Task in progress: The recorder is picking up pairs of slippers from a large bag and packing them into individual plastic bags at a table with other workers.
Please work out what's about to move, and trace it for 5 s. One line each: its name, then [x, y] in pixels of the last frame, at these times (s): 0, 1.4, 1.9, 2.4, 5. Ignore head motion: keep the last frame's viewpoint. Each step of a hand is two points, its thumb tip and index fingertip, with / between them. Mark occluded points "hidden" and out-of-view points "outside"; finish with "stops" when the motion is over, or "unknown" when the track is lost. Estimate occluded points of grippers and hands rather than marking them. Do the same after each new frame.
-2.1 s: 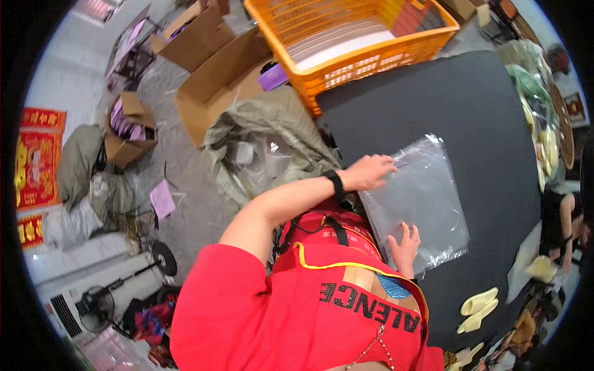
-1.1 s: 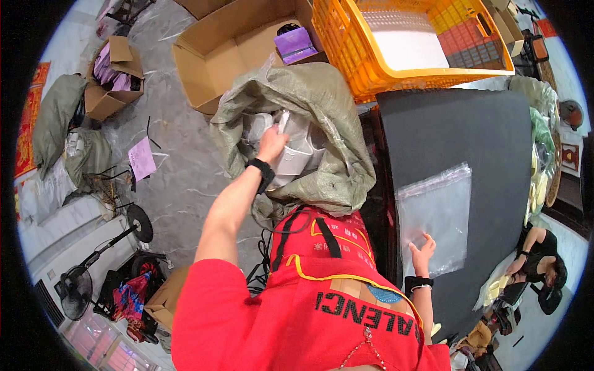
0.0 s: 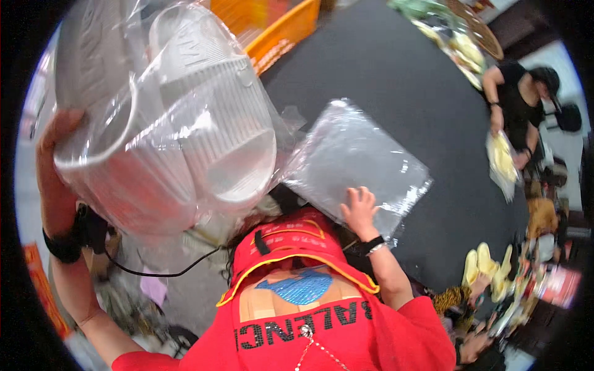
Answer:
green woven sack: [237, 218] [237, 218] [237, 218] [176, 198] hidden
wrapped pair of white slippers: [167, 121] [345, 68] stops
left hand: [73, 127]/[82, 119] [256, 148]/[257, 140] [188, 227]/[169, 238] [197, 234]/[177, 235] [95, 185]/[88, 161]
right hand: [343, 208]/[351, 191] [348, 214]/[351, 193] [361, 200]/[365, 186] [295, 210]/[300, 194] [100, 56]/[102, 46]

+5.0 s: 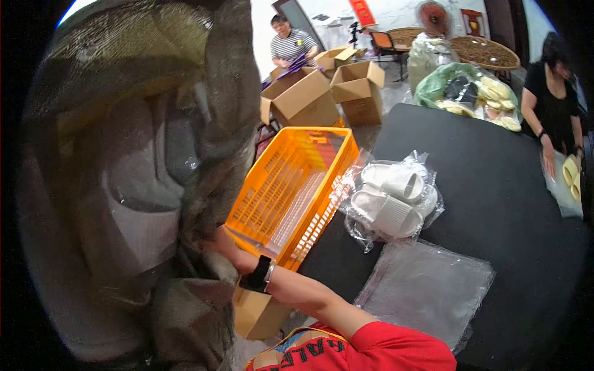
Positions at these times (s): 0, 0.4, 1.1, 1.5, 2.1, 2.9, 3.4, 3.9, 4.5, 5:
green woven sack: [139, 185] [255, 157] [269, 159] [259, 170] [242, 180] [302, 195] [310, 193] [339, 203] [349, 204] [351, 207]
stack of clear plastic bags: [427, 292] [427, 292] [427, 292] [427, 292] [427, 292] [436, 310] [450, 301] [451, 307] [442, 310] [448, 309]
wrapped pair of white slippers: [148, 190] [267, 152] hidden hidden [260, 180] [321, 193] [327, 207] [374, 241] [372, 244] [368, 248]
left hand: [194, 317]/[188, 303] [146, 122]/[152, 116] [160, 183]/[164, 173] [134, 195]/[135, 184] [158, 141]/[165, 130] [245, 87]/[255, 80] [195, 90]/[200, 85] [273, 69]/[283, 69] [351, 73]/[360, 72] [295, 173]/[294, 155]
right hand: [183, 238]/[182, 227] [275, 193]/[280, 180] [348, 245]/[336, 245] [344, 257]/[335, 258] [324, 214]/[319, 213] [401, 285]/[421, 276] [400, 286]/[405, 271] [413, 273]/[422, 264] [415, 262]/[421, 257] [406, 270]/[402, 267]

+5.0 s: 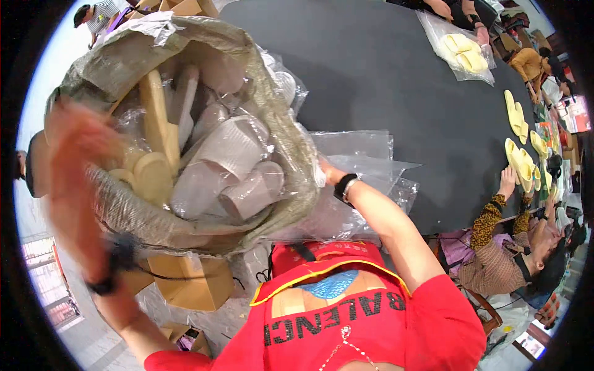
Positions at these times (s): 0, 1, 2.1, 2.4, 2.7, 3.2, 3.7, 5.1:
green woven sack: [190, 139] [160, 143] stops
stack of clear plastic bags: [357, 185] [328, 185] [338, 182] [337, 184] [333, 185] [330, 186] [331, 190] [339, 193]
wrapped pair of white slippers: [230, 172] [247, 175] stops
left hand: [80, 170]/[76, 147] [301, 168]/[298, 141] [297, 152]/[287, 130] [305, 161]/[300, 140] [293, 160]/[290, 153] [283, 155]/[280, 152] [345, 166]/[344, 154] [358, 156]/[359, 152]
right hand: [288, 167]/[284, 165] [311, 173]/[301, 166] [403, 209]/[407, 194] [395, 203]/[406, 193] [392, 186]/[397, 190] [384, 196]/[383, 184] [374, 215]/[379, 187] [395, 157]/[393, 158]

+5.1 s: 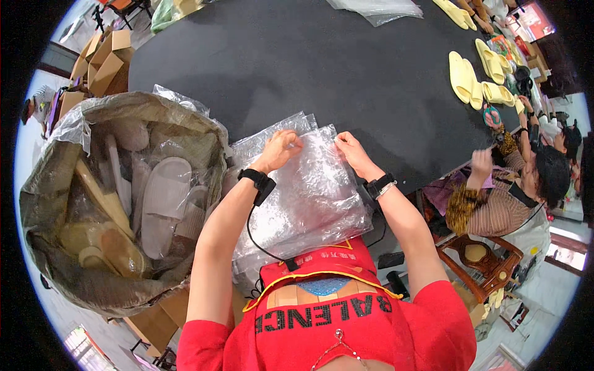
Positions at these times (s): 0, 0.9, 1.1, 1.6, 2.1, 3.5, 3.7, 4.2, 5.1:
stack of clear plastic bags: [297, 190] [279, 185] [287, 181] [302, 172] [308, 173] [308, 176] [312, 175] [312, 176] [306, 182]
left hand: [297, 151]/[297, 147] [230, 197]/[220, 182] [239, 196]/[234, 181] [225, 189]/[222, 183] [248, 189]/[236, 171] [244, 167]/[230, 153] [247, 165]/[231, 153] [286, 131]/[298, 107] [312, 143]/[303, 125]
right hand: [336, 140]/[335, 141] [315, 160]/[325, 142] [321, 160]/[331, 147] [348, 167]/[352, 161] [355, 170]/[358, 165] [363, 173]/[371, 163] [362, 170]/[369, 160] [364, 174]/[368, 155] [363, 199]/[375, 184]

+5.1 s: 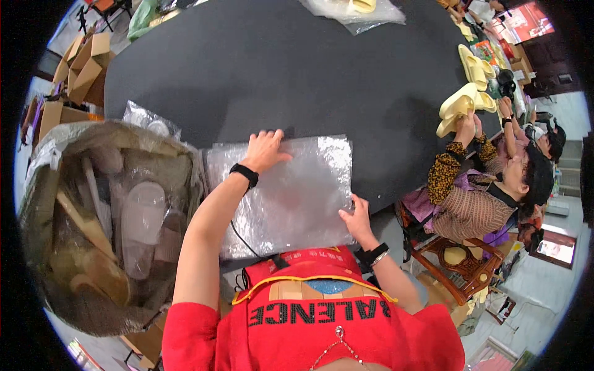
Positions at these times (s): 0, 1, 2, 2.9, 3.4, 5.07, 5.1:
stack of clear plastic bags: [283, 195] [289, 189] [274, 203] [269, 192] [269, 188] [267, 199] [268, 201]
left hand: [289, 156]/[280, 138] [229, 177]/[230, 156] [264, 254]/[259, 221] [266, 251]/[273, 234] [256, 243]/[265, 231] [257, 252]/[265, 233] [258, 252]/[266, 232]
right hand: [341, 211]/[353, 195] [335, 198]/[339, 184] [328, 201]/[329, 185] [321, 240]/[313, 220] [319, 231]/[312, 215] [323, 224]/[317, 211] [321, 221]/[315, 209]

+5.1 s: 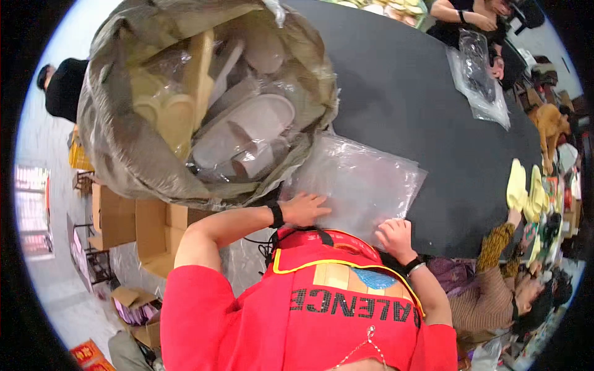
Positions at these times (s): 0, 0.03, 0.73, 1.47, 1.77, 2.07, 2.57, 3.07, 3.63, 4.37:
stack of clear plastic bags: [355, 185] [355, 187] [347, 221] stops
wrapped pair of white slippers: [246, 137] [246, 137] [246, 137] [317, 108] [380, 169] [367, 175] [372, 175] [375, 178] [372, 185] [373, 187]
left hand: [310, 222]/[330, 212] [314, 222]/[332, 211] [234, 159]/[212, 149] [279, 120]/[267, 132] [364, 147]/[360, 141] [333, 171]/[323, 166] [332, 174]/[330, 162] [314, 174]/[314, 167] [327, 175]/[327, 178] [357, 185]/[371, 181]
right hand: [376, 237]/[378, 223] [376, 233]/[377, 220] [386, 188]/[393, 170] [372, 193]/[378, 179] [405, 195]/[395, 178] [398, 203]/[395, 198] [401, 209]/[404, 205] [399, 222]/[398, 222] [411, 228]/[408, 229] [398, 221]/[394, 222]

